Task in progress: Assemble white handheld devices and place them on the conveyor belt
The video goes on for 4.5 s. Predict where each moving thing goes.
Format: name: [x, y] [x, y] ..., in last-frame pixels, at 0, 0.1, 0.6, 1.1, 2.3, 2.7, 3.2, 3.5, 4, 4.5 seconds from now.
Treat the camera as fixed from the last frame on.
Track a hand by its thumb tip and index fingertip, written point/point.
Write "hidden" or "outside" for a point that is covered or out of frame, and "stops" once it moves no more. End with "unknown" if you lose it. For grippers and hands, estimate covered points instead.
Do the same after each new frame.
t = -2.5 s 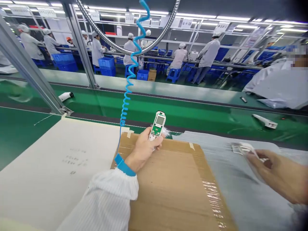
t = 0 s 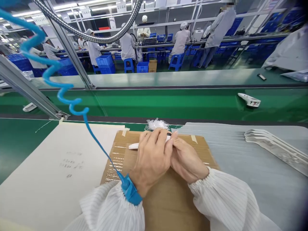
white handheld device body: [154, 141] [155, 141] [165, 134] [112, 104] [49, 102] stops
white handheld device body: [250, 100] [250, 100] [250, 100] [250, 100] [250, 100] [250, 100] [194, 98] [165, 121] [156, 133] [134, 124]
white front cover with window: [154, 144] [155, 144] [165, 134] [112, 104] [49, 104] stops
left hand: [172, 140]/[171, 135] [173, 140]/[171, 134] [151, 128]/[154, 147] [118, 110]/[117, 108] [143, 132]/[144, 128] [140, 129]/[143, 130] [140, 128]/[145, 132] [152, 130]/[149, 118] [160, 137]/[162, 145] [140, 125]/[143, 133]
right hand: [167, 132]/[165, 136] [168, 131]/[165, 135] [175, 126]/[163, 129] [167, 130]/[164, 129] [181, 123]/[180, 125] [188, 113]/[187, 116] [192, 103]/[196, 99] [172, 109]/[166, 108] [167, 123]/[165, 128] [167, 126]/[166, 127]

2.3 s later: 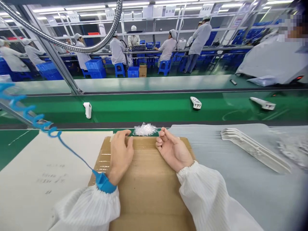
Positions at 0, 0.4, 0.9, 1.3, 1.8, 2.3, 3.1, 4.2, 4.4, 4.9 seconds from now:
white handheld device body: [196, 103] [196, 103] [175, 103] [141, 128] [130, 141] [114, 133] [122, 133] [147, 134] [147, 134] [149, 134]
white front cover with window: hidden hidden hidden hidden hidden hidden [196, 138] [150, 139] stops
left hand: [130, 137]/[132, 133] [127, 135]/[130, 136] [127, 134]/[133, 138] [138, 136]/[135, 124] [146, 142]/[148, 149] [127, 131]/[130, 138] [142, 137]/[137, 140] [147, 142]/[146, 136] [146, 140]/[145, 134] [148, 141]/[151, 135]
right hand: [164, 127]/[164, 129] [171, 117]/[171, 120] [177, 107]/[180, 104] [155, 114]/[151, 113] [151, 128]/[150, 133] [155, 130]/[154, 131] [195, 130]/[196, 130] [154, 137]/[152, 129] [154, 137]/[152, 128] [157, 133]/[153, 130]

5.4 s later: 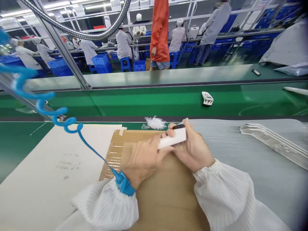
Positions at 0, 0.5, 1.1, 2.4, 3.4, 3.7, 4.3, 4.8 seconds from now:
white handheld device body: hidden hidden [131, 112] [39, 101] stops
white handheld device body: [207, 98] [207, 98] [207, 98] [169, 95] [152, 129] [149, 130] [133, 123] [141, 124]
white front cover with window: hidden hidden [131, 112] [38, 101] stops
left hand: [171, 146]/[163, 135] [169, 141]/[167, 129] [128, 115]/[129, 113] [145, 131]/[144, 129] [154, 135]/[160, 137] [152, 134]/[157, 133] [136, 124]/[141, 130] [149, 129]/[149, 128]
right hand: [182, 116]/[174, 128] [164, 129]/[160, 132] [175, 122]/[167, 123] [169, 95]/[168, 95] [168, 125]/[166, 126] [166, 125]/[164, 131] [216, 124]/[214, 123] [235, 124]/[237, 123]

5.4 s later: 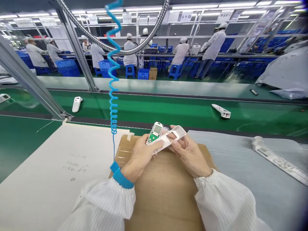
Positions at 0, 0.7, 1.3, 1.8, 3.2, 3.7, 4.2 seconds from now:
white handheld device body: [154, 133] [202, 143] [178, 146] [194, 143] [97, 104] stops
white handheld device body: [221, 111] [221, 111] [221, 111] [221, 111] [178, 104] [171, 146] [141, 129]
white front cover with window: [167, 139] [203, 146] [178, 149] [194, 145] [97, 104] stops
left hand: [162, 137]/[159, 140] [175, 150]/[174, 140] [177, 149]/[173, 135] [168, 147]/[167, 142] [150, 139]/[154, 136] [167, 148]/[171, 147] [143, 132]/[147, 137]
right hand: [173, 138]/[170, 127] [195, 128]/[176, 132] [174, 138]/[166, 137] [187, 131]/[182, 135] [179, 106]/[182, 105] [182, 132]/[173, 131] [171, 132]/[170, 137]

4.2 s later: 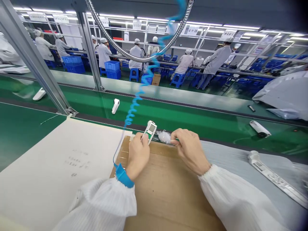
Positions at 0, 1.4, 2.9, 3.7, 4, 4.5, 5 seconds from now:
white handheld device body: [149, 132] [152, 135] [181, 157] [157, 148] [162, 144] [127, 124] [119, 107]
white front cover with window: [275, 180] [166, 139] [183, 161] [157, 150] [162, 144] [128, 124] [119, 107]
left hand: [147, 135]/[150, 141] [165, 141]/[158, 141] [185, 169]/[182, 155] [175, 154]/[175, 141] [161, 139]/[161, 155] [149, 126]/[143, 124] [146, 125]/[142, 123]
right hand: [174, 138]/[172, 143] [170, 138]/[172, 127] [190, 140]/[190, 146] [176, 141]/[170, 141] [188, 134]/[175, 133] [179, 136]/[172, 138] [178, 136]/[172, 138]

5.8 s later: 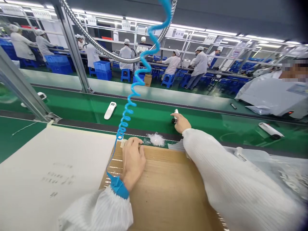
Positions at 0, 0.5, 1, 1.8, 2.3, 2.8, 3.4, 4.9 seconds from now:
white handheld device body: [176, 116] [182, 117] [167, 155] [140, 136] [145, 141] [157, 142] [152, 135] [152, 153]
white front cover with window: [242, 155] [242, 155] [242, 155] [242, 155] [226, 149] [204, 141] [166, 148] [154, 157]
left hand: [139, 147]/[144, 144] [144, 148]/[146, 143] [161, 155]/[164, 156] [145, 135]/[143, 138] [153, 140]/[147, 138] [164, 150]/[153, 141] [151, 141]/[153, 139] [168, 155]/[165, 144]
right hand: [172, 120]/[171, 118] [183, 113]/[183, 108] [178, 150]/[177, 145] [194, 137]/[191, 138] unknown

